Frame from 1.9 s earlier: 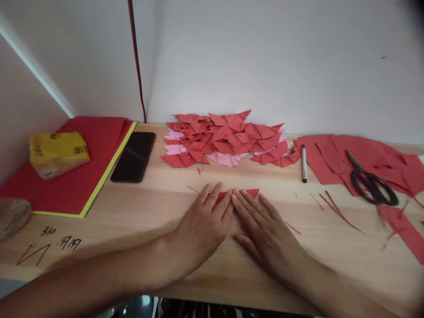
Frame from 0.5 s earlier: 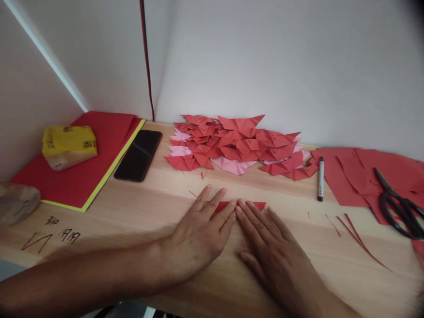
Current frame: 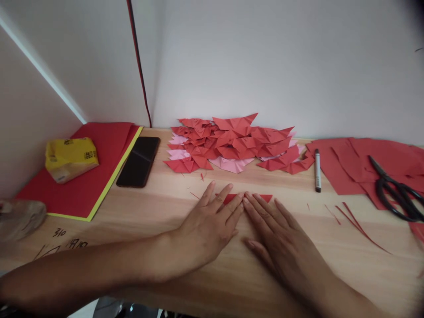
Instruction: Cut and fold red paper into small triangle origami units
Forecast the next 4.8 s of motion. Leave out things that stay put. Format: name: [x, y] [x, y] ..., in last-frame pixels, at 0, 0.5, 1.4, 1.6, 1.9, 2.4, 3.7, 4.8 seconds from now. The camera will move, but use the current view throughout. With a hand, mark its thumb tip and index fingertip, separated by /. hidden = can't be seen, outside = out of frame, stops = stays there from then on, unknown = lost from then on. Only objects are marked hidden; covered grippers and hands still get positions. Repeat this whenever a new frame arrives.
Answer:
left hand: [235, 231]/[244, 207] [232, 224]/[240, 207] [228, 222]/[239, 205] stops
right hand: [247, 236]/[243, 202] [258, 233]/[252, 201] [245, 235]/[241, 201] [247, 234]/[244, 201] [270, 236]/[267, 202] [238, 232]/[237, 199] [245, 229]/[242, 198] [242, 245]/[239, 212]

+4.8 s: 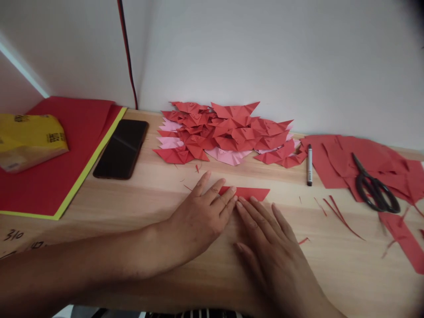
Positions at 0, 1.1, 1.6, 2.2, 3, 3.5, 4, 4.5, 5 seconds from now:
left hand: [225, 216]/[235, 201] [225, 214]/[237, 201] [224, 208]/[231, 201] [228, 216]/[238, 207] [229, 216]/[238, 210] [227, 215]/[239, 207] [228, 215]/[240, 207] [233, 223]/[240, 203] [234, 225]/[237, 195]
right hand: [239, 239]/[237, 207] [254, 229]/[248, 202] [249, 224]/[242, 201] [250, 224]/[242, 200] [256, 223]/[252, 202] [248, 226]/[243, 201] [245, 227]/[247, 200] [247, 225]/[255, 204] [235, 224]/[237, 194]

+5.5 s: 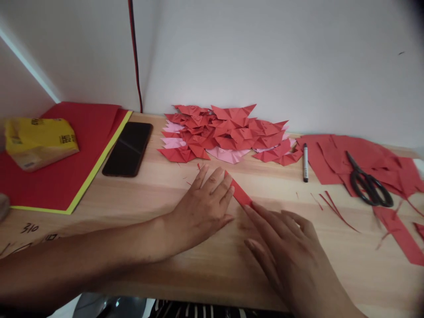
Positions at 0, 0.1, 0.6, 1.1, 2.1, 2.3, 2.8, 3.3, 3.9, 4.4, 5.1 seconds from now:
folded red paper strip: [238, 192] [237, 196] [234, 201] [238, 195] [239, 195] [239, 196] [240, 192] [240, 192] [240, 197] [237, 202] [238, 201]
left hand: [232, 215]/[233, 189] [232, 209]/[234, 187] [234, 213]/[237, 195] [229, 195]/[233, 194] [238, 195]/[241, 181] [240, 207]/[236, 197] [238, 197]/[238, 198] [234, 193]/[237, 195] [235, 196]/[240, 196] [230, 199]/[240, 199] [231, 198]/[239, 193]
right hand: [251, 234]/[247, 209] [243, 256]/[235, 224] [255, 209]/[244, 190] [249, 198]/[245, 191] [247, 190]/[246, 193] [247, 190]/[245, 194] [246, 192]/[238, 195] [245, 194]/[238, 193] [244, 192]/[242, 202] [242, 198]/[242, 205] [245, 197]/[246, 206]

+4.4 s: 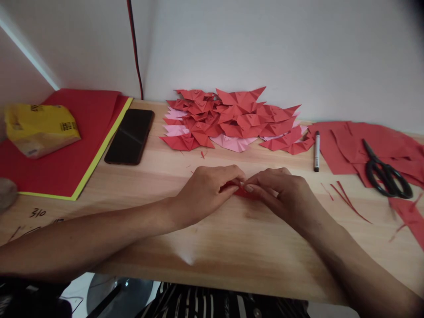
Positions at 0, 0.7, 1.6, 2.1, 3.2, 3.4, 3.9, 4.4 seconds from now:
left hand: [236, 187]/[245, 187] [237, 186]/[245, 181] [235, 189]/[242, 189] [236, 192]/[241, 192] [240, 195]/[244, 196] [243, 195]/[245, 196] [239, 191]/[247, 193] [235, 194]/[245, 198]
right hand: [248, 186]/[247, 194] [251, 185]/[251, 194] [249, 189]/[248, 190] [250, 190]/[247, 193] [248, 192]/[246, 195] [248, 191]/[248, 204] [248, 192]/[247, 200] [248, 196]/[246, 198]

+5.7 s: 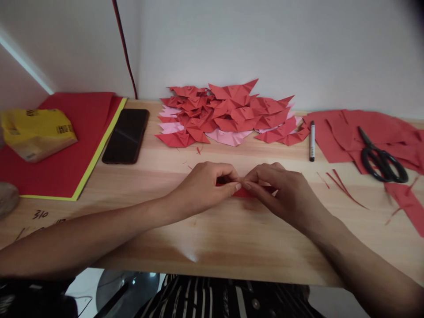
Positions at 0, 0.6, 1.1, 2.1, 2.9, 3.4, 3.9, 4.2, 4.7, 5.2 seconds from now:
folded red paper strip: [242, 191] [244, 189] [241, 178] [236, 179] [241, 180] [235, 179] stops
left hand: [237, 185]/[240, 191] [236, 187]/[238, 192] [239, 178]/[237, 182] [233, 195]/[237, 185] [228, 196]/[237, 184] [230, 197]/[237, 183] [225, 198]/[231, 180] [234, 199]/[239, 184] [230, 194]/[234, 187] [232, 197]/[236, 187]
right hand: [247, 183]/[248, 191] [249, 186]/[248, 192] [248, 176]/[245, 181] [246, 202]/[238, 176] [251, 213]/[249, 183] [237, 208]/[236, 176] [236, 209]/[235, 180] [235, 209]/[235, 181] [248, 208]/[243, 180] [235, 208]/[232, 178]

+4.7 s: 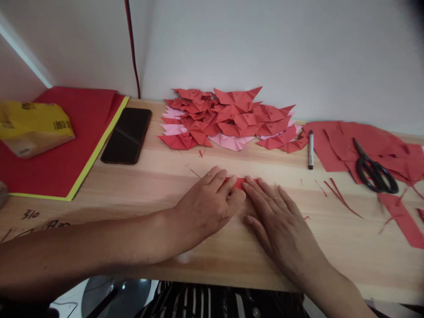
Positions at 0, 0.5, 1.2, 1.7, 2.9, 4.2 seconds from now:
left hand: [232, 199]/[236, 192] [234, 202]/[238, 192] [230, 200]/[231, 195] [229, 198]/[230, 195] [239, 188]/[238, 188] [235, 181]/[228, 185]
right hand: [249, 214]/[245, 186] [236, 213]/[234, 182] [246, 213]/[244, 184] [248, 200]/[244, 185] [248, 185]/[245, 190] [248, 183]/[245, 184]

